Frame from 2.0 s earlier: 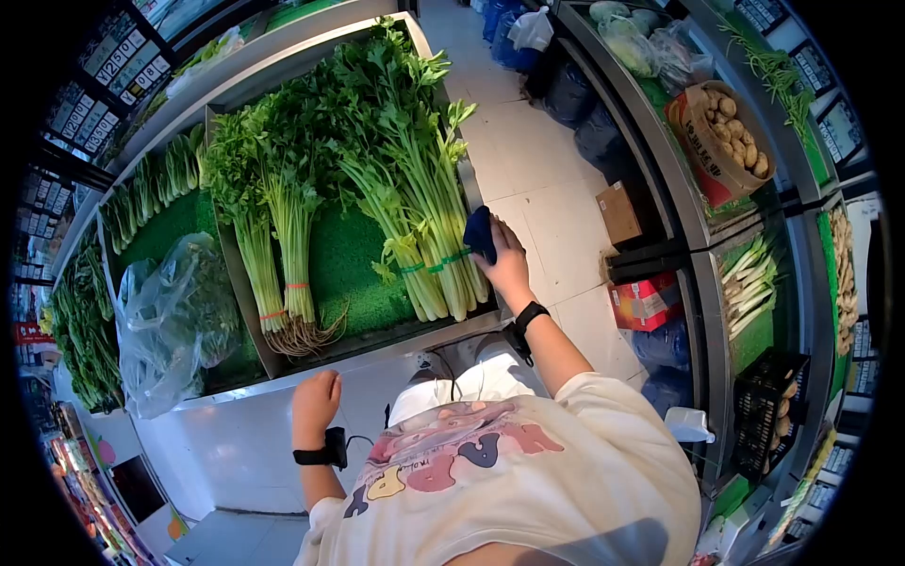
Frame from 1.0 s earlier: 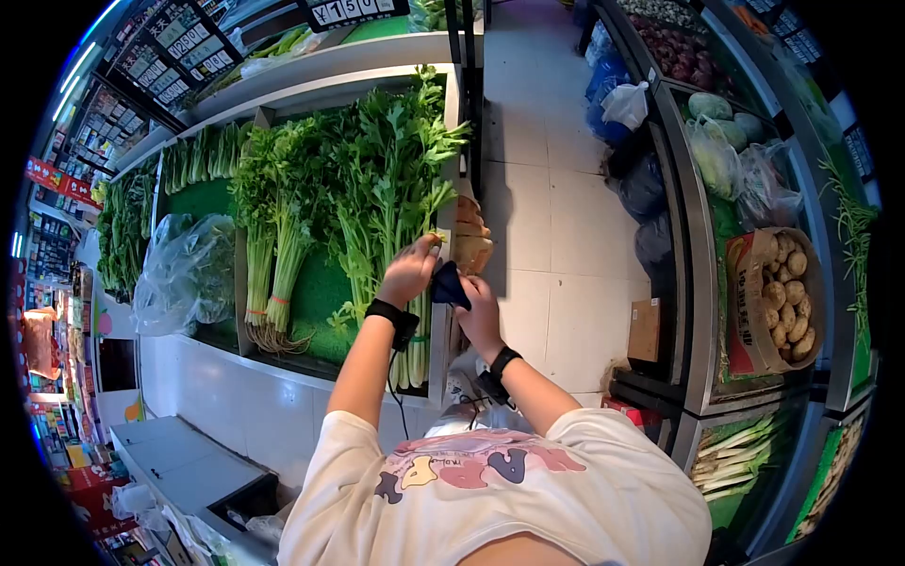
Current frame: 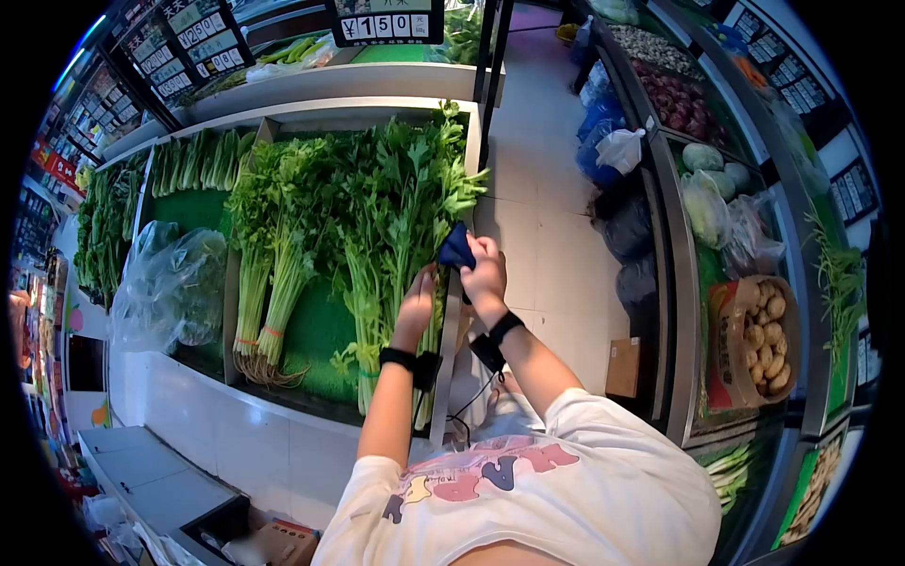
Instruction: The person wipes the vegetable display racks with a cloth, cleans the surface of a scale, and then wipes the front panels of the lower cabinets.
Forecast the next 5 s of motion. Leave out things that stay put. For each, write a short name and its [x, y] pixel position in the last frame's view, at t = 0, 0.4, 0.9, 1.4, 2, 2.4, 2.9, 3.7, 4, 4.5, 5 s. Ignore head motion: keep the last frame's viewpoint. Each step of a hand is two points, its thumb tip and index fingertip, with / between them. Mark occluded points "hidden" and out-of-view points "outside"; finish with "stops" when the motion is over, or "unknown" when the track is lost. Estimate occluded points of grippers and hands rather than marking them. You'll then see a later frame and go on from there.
dark blue cloth: [455, 248] [526, 254] [491, 98] [470, 144] [468, 171] [461, 227] [511, 210] [467, 108] [465, 99] [511, 81] [473, 54]
large celery bunch with green band: [410, 248] [426, 220] [421, 199] [409, 209] [420, 222] [420, 239] [420, 242] [411, 221] [408, 209] [418, 219] [418, 219]
left hand: [427, 275]/[434, 265] [479, 268]/[482, 254] [452, 195]/[442, 169] [440, 197]/[431, 174] [436, 242]/[446, 215] [425, 240]/[438, 216] [429, 240]/[439, 217] [431, 241]/[444, 215] [456, 243]/[458, 214] [468, 239]/[465, 239] [489, 267]/[486, 254]
right hand: [464, 268]/[468, 234] [526, 259]/[532, 241] [501, 109]/[500, 89] [494, 147]/[473, 132] [492, 174]/[469, 158] [484, 231]/[461, 214] [517, 214]/[516, 188] [483, 113]/[478, 101] [480, 105]/[476, 92] [523, 94]/[522, 70] [487, 54]/[475, 43]

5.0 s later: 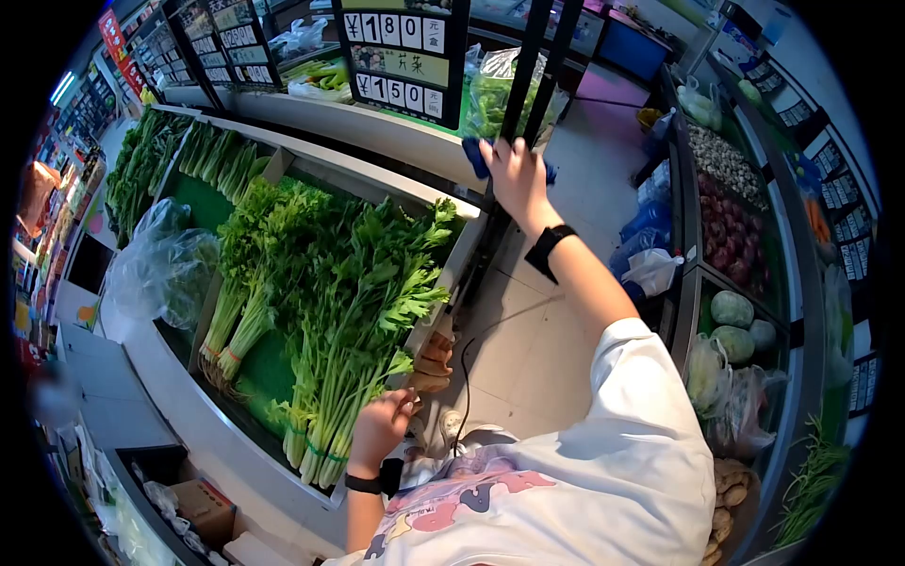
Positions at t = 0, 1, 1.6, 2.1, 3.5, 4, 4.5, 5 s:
dark blue cloth: [481, 157] [503, 192] [508, 192] [477, 198] [542, 241] [455, 208] [413, 196] [332, 161]
left hand: [407, 408]/[410, 394] [383, 416]/[387, 409] [380, 423]/[382, 416] [390, 417]/[389, 412] [452, 251]/[444, 238] [440, 246]/[432, 227] [431, 331]/[426, 323] [346, 440]/[346, 441]
right hand: [499, 162]/[487, 144] [521, 197]/[513, 183] [528, 205]/[516, 184] [498, 211]/[482, 194] [555, 253]/[553, 224] [475, 213]/[465, 195] [422, 201]/[417, 181] [328, 162]/[331, 148]

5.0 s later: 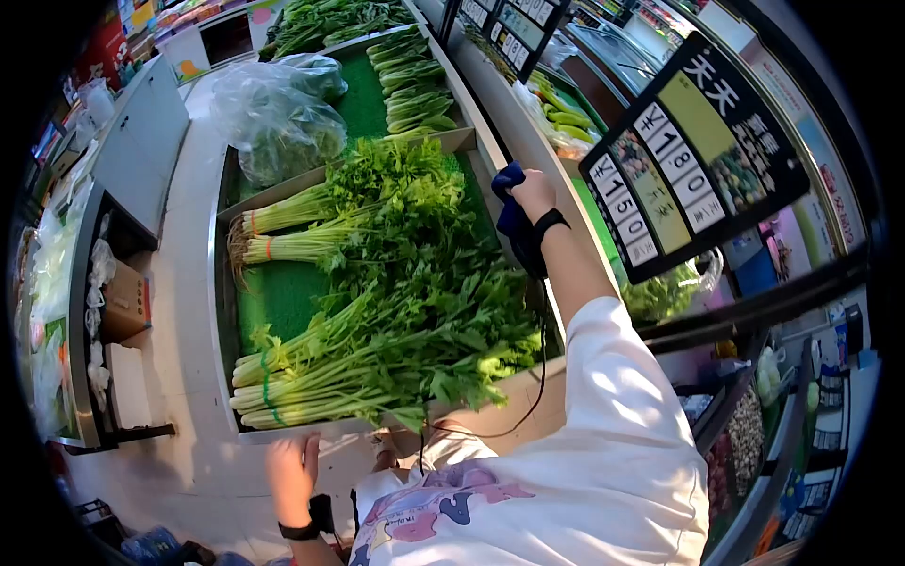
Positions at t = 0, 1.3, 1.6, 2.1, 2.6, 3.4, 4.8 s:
dark blue cloth: [509, 191] [458, 89] [472, 115] [495, 146] [686, 314] [727, 409] [184, 363]
left hand: [314, 441]/[314, 440] [361, 434]/[360, 445] [353, 428]/[360, 442] [281, 481]/[285, 477] [166, 534]/[172, 530] [261, 478]/[267, 479] [86, 372]/[92, 375]
right hand: [506, 190]/[518, 180] [453, 87]/[466, 78] [470, 114]/[482, 105] [499, 147]/[506, 126] [686, 326]/[720, 299] [738, 415]/[767, 402] [188, 379]/[188, 356]

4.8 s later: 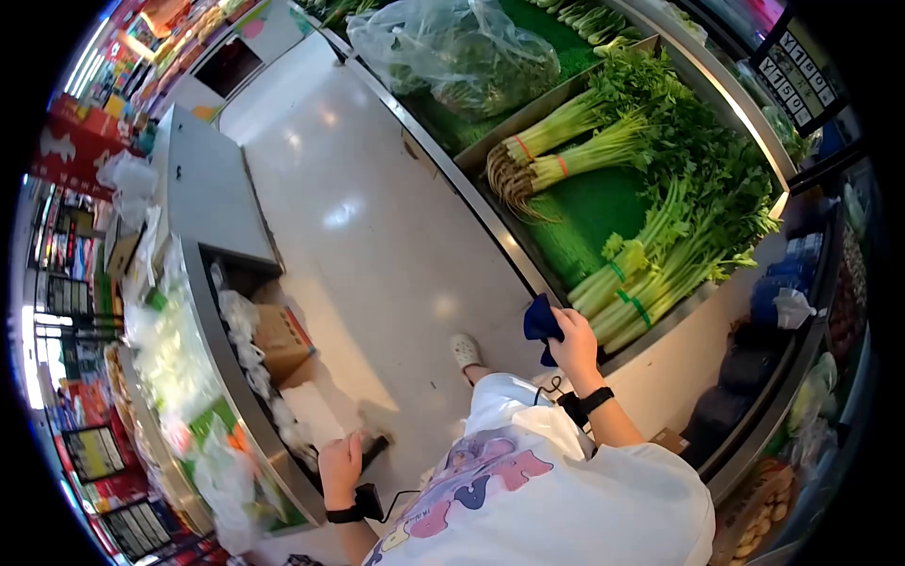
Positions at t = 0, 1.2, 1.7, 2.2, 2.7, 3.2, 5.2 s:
dark blue cloth: [542, 323] outside [625, 3] outside outside outside outside
left hand: [355, 441]/[362, 439] [354, 31]/[362, 26] [331, 17]/[336, 15] [364, 6]/[371, 5] outside outside outside
right hand: [553, 338]/[552, 310] [681, 1]/outside [638, 3]/outside outside outside outside outside

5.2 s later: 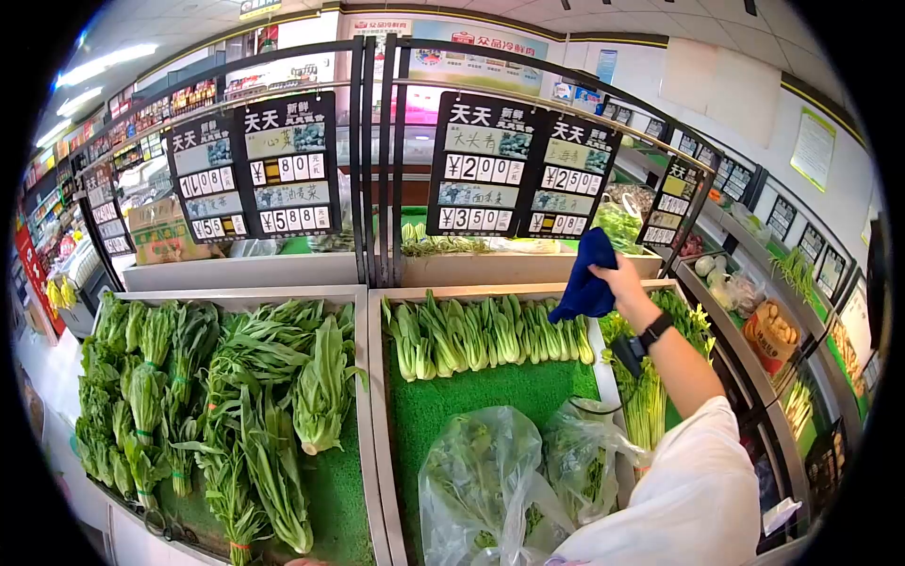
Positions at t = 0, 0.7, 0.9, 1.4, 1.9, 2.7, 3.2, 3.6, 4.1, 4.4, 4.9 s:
dark blue cloth: [587, 277] [858, 269] hidden hidden [774, 556] hidden hidden hidden hidden hidden hidden
left hand: outside/[316, 564] outside unknown

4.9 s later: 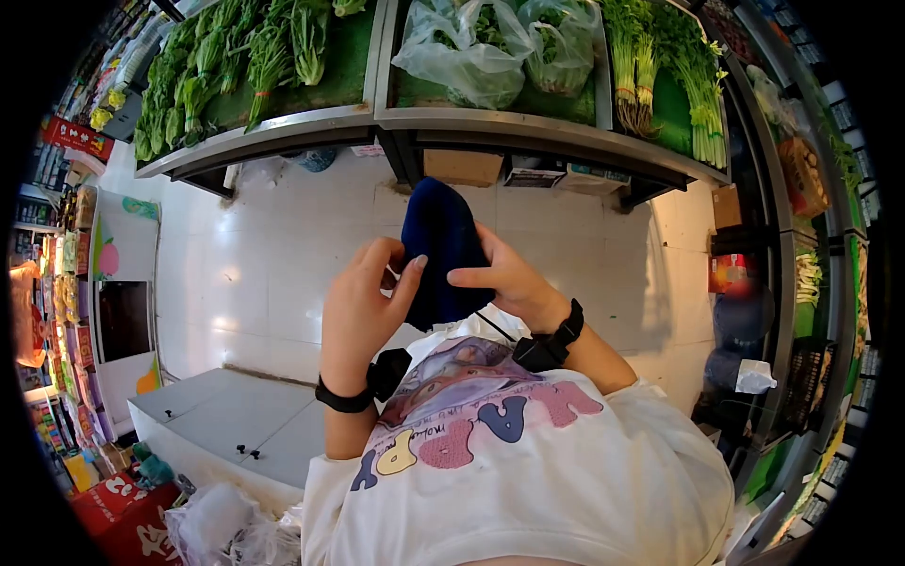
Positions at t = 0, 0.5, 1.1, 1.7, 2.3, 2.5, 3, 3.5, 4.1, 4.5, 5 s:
dark blue cloth: [443, 252] [456, 249] [458, 249] [476, 246] [473, 235] [490, 226] [512, 171] [505, 104] [411, 114] [286, 147] [189, 228]
left hand: [418, 263]/[403, 255] [435, 227]/[433, 218] [371, 217]/[369, 219] [472, 241]/[467, 230] [260, 260]/[265, 273] [244, 313]/[240, 315] [263, 336]/[256, 336] [262, 234]/[248, 241] [283, 244]/[283, 248] [267, 187]/[247, 176] [175, 249]/[170, 256]
right hand: [454, 277]/[439, 220] [454, 276]/[447, 217] [472, 269]/[459, 215] [462, 275]/[463, 215] [484, 257]/[482, 206] [501, 243]/[498, 197] [529, 180]/[520, 151] [530, 105]/[501, 89] [433, 113]/[404, 101] [296, 150]/[294, 123] [190, 225]/[191, 227]

